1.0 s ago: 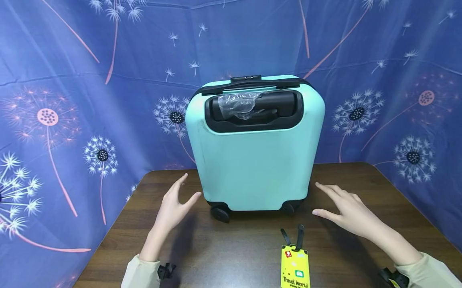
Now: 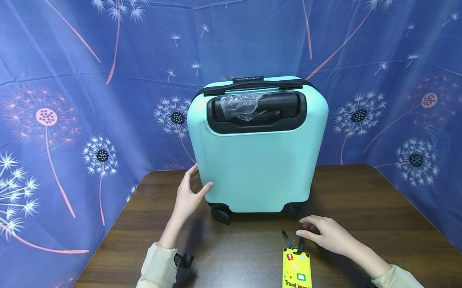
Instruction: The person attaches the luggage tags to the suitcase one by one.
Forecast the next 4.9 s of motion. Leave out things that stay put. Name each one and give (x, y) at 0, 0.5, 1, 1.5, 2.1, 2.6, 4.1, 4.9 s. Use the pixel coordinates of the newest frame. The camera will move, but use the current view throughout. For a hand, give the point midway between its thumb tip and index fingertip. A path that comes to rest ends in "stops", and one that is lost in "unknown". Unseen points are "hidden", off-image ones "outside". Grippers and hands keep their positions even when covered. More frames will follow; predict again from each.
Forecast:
yellow luggage tag with black strap: (297, 270) (297, 270) (296, 267) (295, 269) (297, 262) (298, 259) (306, 231) (305, 205)
right hand: (304, 229) (309, 242) (306, 253) (305, 255) (299, 241) (299, 235) (313, 214) (318, 187)

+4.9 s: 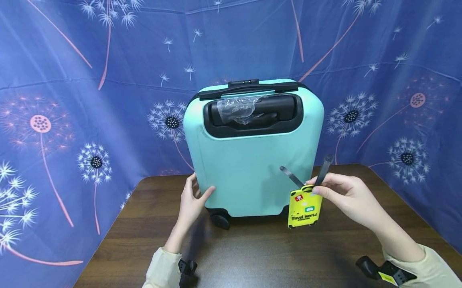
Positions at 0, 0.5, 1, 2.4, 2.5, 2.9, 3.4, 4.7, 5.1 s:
yellow luggage tag with black strap: (305, 207) (304, 190) (303, 171) (287, 123) (285, 121) (280, 116) (277, 114) (275, 107) (273, 106)
right hand: (317, 188) (321, 175) (319, 149) (300, 92) (298, 88) (289, 85) (281, 83) (268, 84) (264, 84)

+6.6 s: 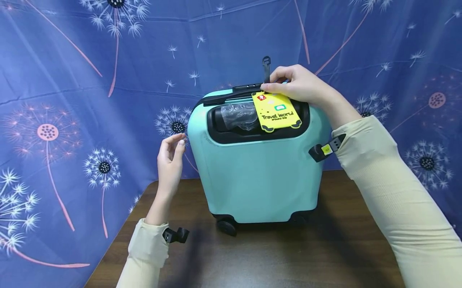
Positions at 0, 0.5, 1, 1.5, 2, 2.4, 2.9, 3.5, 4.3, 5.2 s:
left hand: (185, 138) (192, 110) (209, 91) (231, 76) (245, 79) (253, 81) (256, 87) (252, 80) (257, 82) (255, 78)
right hand: (270, 88) (267, 86) (270, 87) (270, 89) (268, 89) (268, 87) (269, 87) (271, 87) (267, 78) (265, 68)

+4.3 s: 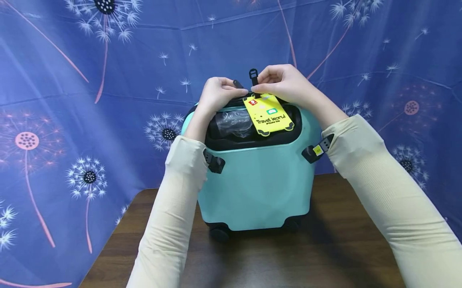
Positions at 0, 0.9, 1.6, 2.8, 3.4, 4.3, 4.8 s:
yellow luggage tag with black strap: (268, 114) (267, 115) (266, 114) (263, 119) (263, 119) (260, 120) (257, 120)
right hand: (259, 86) (257, 77) (258, 75) (255, 80) stops

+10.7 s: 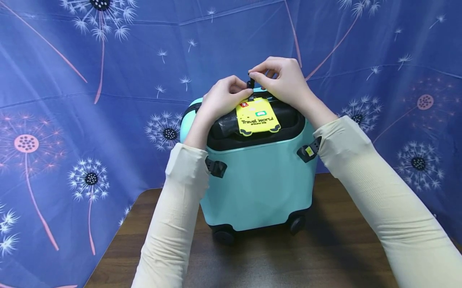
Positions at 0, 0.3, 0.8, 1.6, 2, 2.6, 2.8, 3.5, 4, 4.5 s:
right hand: (256, 71) (255, 75) (257, 77) (257, 79) (258, 80) (257, 80) stops

